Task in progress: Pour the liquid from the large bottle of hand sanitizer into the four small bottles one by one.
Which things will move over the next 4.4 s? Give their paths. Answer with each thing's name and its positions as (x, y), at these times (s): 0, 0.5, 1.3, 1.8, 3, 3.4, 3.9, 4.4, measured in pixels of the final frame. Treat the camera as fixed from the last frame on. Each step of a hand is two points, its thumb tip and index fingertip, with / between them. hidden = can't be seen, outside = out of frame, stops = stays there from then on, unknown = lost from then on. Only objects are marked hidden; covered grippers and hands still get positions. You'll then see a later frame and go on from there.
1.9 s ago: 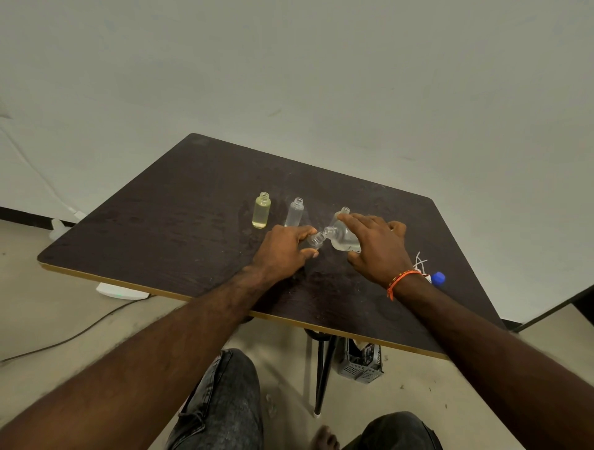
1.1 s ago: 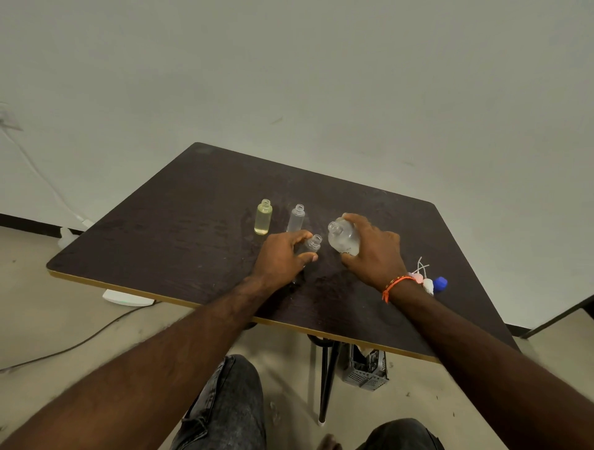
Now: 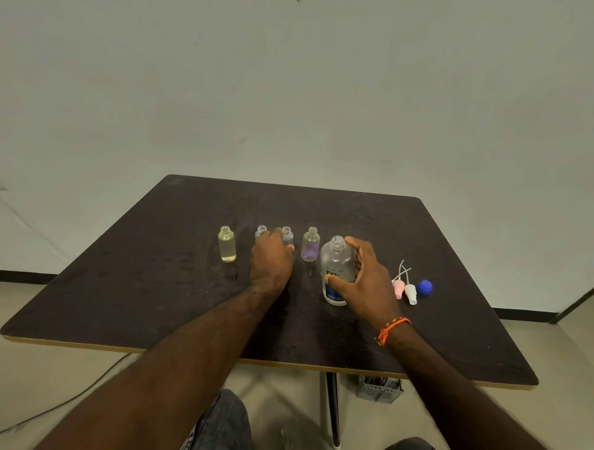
large clear sanitizer bottle with blue label: (338, 272) (344, 275) (354, 270) (346, 275) (326, 272) stops
small bottle with purple label: (310, 245) (310, 245) (317, 247) (296, 285) (291, 278) stops
left hand: (290, 245)/(281, 238) (309, 245)/(299, 226) (318, 239)/(315, 231) (299, 273)/(290, 257) (294, 290)/(291, 260) stops
right hand: (328, 279)/(347, 239) (335, 282)/(356, 245) (345, 275)/(367, 240) (334, 282)/(355, 244) (324, 286)/(319, 243) (333, 280)/(318, 241) (337, 277)/(316, 242) (338, 277)/(316, 242)

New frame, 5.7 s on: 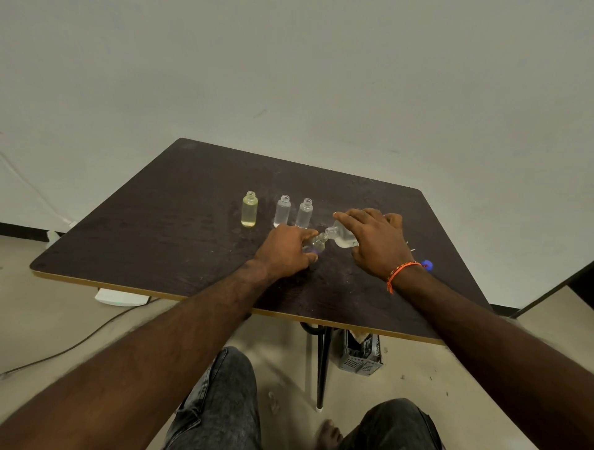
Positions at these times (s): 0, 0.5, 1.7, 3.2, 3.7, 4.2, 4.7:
large clear sanitizer bottle with blue label: (348, 237) (350, 235) (350, 234) (361, 246) (361, 246) (361, 248) (356, 249)
small bottle with purple label: (315, 245) (315, 245) (314, 245) (339, 222) stops
left hand: (316, 255)/(313, 227) (316, 255)/(313, 227) (316, 255)/(312, 226) (343, 225)/(335, 229) (338, 226)/(330, 213) (344, 268)/(347, 230) (353, 270)/(354, 240)
right hand: (356, 246)/(341, 212) (358, 245)/(342, 210) (361, 245)/(342, 209) (352, 251)/(373, 220) stops

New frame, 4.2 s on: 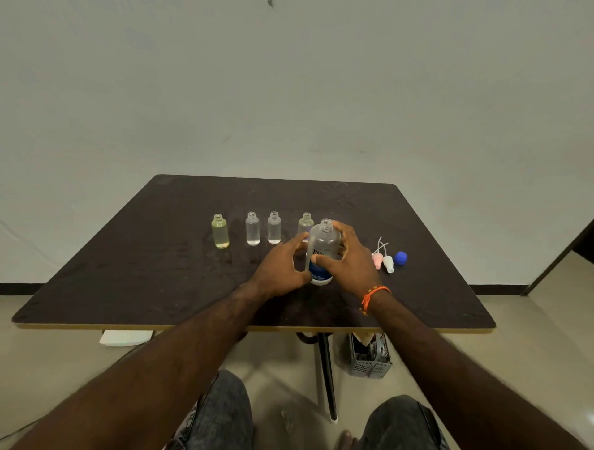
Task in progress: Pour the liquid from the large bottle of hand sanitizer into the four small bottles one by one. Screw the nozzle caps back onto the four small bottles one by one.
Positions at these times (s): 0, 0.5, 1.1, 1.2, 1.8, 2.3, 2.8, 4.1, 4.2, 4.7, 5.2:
large clear sanitizer bottle with blue label: (323, 251) (320, 252) (358, 219) (366, 213) (361, 212) stops
small bottle with purple label: (304, 226) (304, 226) (304, 226) (304, 226) (304, 226) (306, 229) (308, 232) (296, 261) stops
pink screw cap: hidden hidden (350, 256) (350, 256) (350, 256) (350, 256) (350, 256) (300, 243) stops
left hand: (313, 273)/(312, 235) (320, 274)/(319, 244) (358, 237)/(355, 210) (363, 236)/(362, 208) (352, 236)/(353, 207) (317, 225)/(305, 201) (313, 240)/(304, 237) (304, 268)/(295, 260) (304, 269)/(291, 265) (304, 269)/(298, 258) (307, 270)/(297, 257)
right hand: (314, 260)/(331, 224) (310, 258)/(333, 226) (351, 221)/(366, 201) (357, 215)/(373, 197) (354, 216)/(368, 200) (365, 234)/(371, 217) (364, 249)/(362, 236) (290, 245)/(298, 244) (284, 244)/(303, 248) (294, 240)/(293, 231) (294, 246)/(300, 229)

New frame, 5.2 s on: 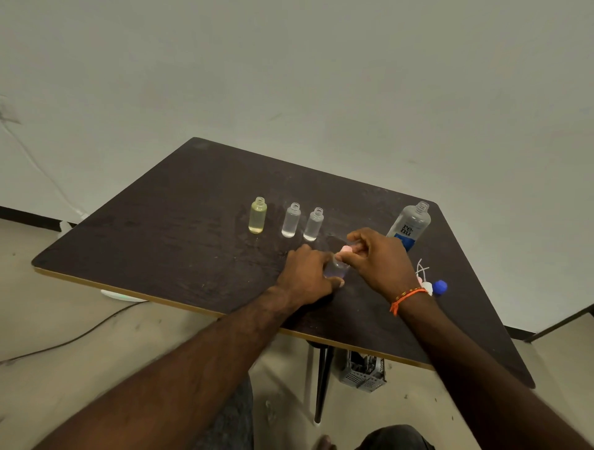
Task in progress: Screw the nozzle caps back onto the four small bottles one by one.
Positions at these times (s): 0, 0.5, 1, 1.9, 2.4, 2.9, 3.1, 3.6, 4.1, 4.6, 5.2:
small clear bottle: (313, 225) (313, 225) (313, 225) (313, 225) (313, 225) (313, 225) (314, 225) (312, 234) (317, 232) (328, 235) (336, 273)
small bottle with purple label: (336, 269) (335, 269) (335, 270) (342, 250) (344, 236) stops
pink screw cap: (345, 251) (346, 251) (345, 253) (350, 234) (350, 219) stops
left hand: (346, 279)/(336, 263) (343, 281)/(334, 266) (344, 282)/(333, 269) (346, 258)/(339, 248) (340, 251)/(339, 241) (327, 220)/(316, 200) (323, 227)/(310, 218) (321, 238)/(311, 226) (323, 235)/(315, 224) (335, 238)/(325, 230) (345, 276)/(335, 267)
right hand: (340, 252)/(349, 235) (335, 255)/(352, 230) (347, 257)/(350, 231) (347, 246)/(353, 233) (347, 233)/(353, 221) (362, 241)/(374, 221) (362, 246)/(372, 227) (362, 271)/(368, 253) (382, 274)/(388, 255) (394, 280)/(396, 266) (411, 289)/(398, 273)

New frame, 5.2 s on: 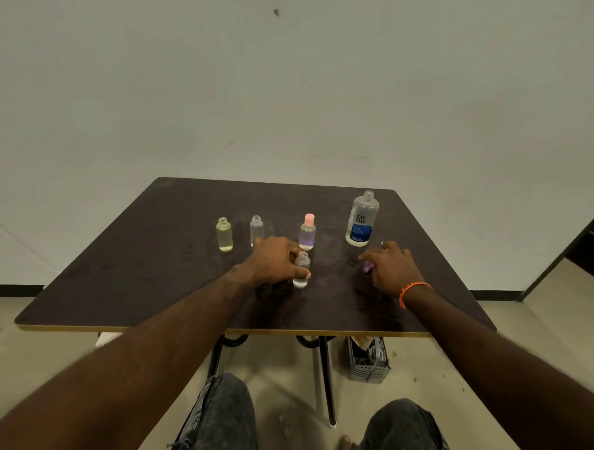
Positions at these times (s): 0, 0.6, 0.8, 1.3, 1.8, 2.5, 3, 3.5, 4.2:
purple spray nozzle with tube: (368, 266) (334, 215) (318, 220) (309, 225) (319, 215) (303, 249) stops
left hand: (309, 270)/(299, 264) (309, 270)/(303, 252) (308, 270)/(303, 254) (309, 274)/(304, 261) (309, 275)/(305, 262) (309, 277)/(300, 272) stops
right hand: (373, 270)/(360, 258) (329, 219)/(334, 207) (313, 224)/(319, 212) (305, 232)/(308, 221) (314, 219)/(320, 209) (299, 254)/(302, 243) (300, 254)/(307, 226) (298, 259)/(312, 227) (301, 258)/(303, 230)

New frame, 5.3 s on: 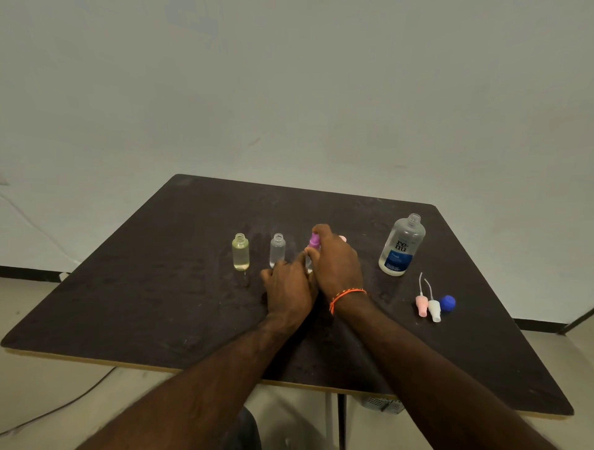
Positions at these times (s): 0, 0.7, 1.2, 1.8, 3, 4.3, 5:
small clear bottle: (277, 250) (277, 250) (282, 260) (328, 304) stops
pink spray nozzle with tube: (421, 305) (421, 305) (421, 304) (422, 303) (354, 251) (334, 282) (332, 286)
left hand: (313, 267)/(309, 258) (296, 263)/(293, 250) (290, 251)/(280, 247) (338, 298)/(333, 282) (335, 303)/(327, 273) (333, 308)/(326, 289) (333, 311)/(332, 290)
right hand: (312, 246)/(315, 237) (334, 255)/(342, 240) (384, 303)/(389, 291) (418, 311)/(417, 284) (352, 252)/(348, 258) (316, 286)/(335, 278) (321, 298)/(341, 255)

